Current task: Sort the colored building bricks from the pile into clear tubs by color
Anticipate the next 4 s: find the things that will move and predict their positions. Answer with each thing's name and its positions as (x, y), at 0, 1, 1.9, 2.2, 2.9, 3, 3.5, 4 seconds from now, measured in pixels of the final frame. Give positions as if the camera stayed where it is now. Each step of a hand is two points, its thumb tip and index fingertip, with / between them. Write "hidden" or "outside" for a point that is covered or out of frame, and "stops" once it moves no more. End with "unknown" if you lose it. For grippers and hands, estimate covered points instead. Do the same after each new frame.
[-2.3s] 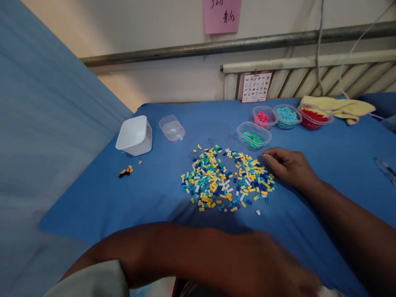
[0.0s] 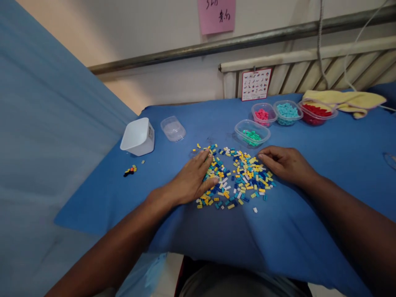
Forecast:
left hand: (218, 178)/(211, 155) (220, 184)/(211, 160) (230, 192)/(220, 165) (222, 192)/(211, 167) (191, 174)/(190, 159) (187, 172)/(188, 160) (217, 225)/(203, 175) (201, 185)/(204, 187)
right hand: (259, 158)/(257, 159) (258, 163)/(253, 162) (239, 201)/(229, 172) (238, 208)/(226, 183) (239, 246)/(222, 239) (245, 223)/(229, 222) (242, 223)/(233, 223) (240, 217)/(233, 217)

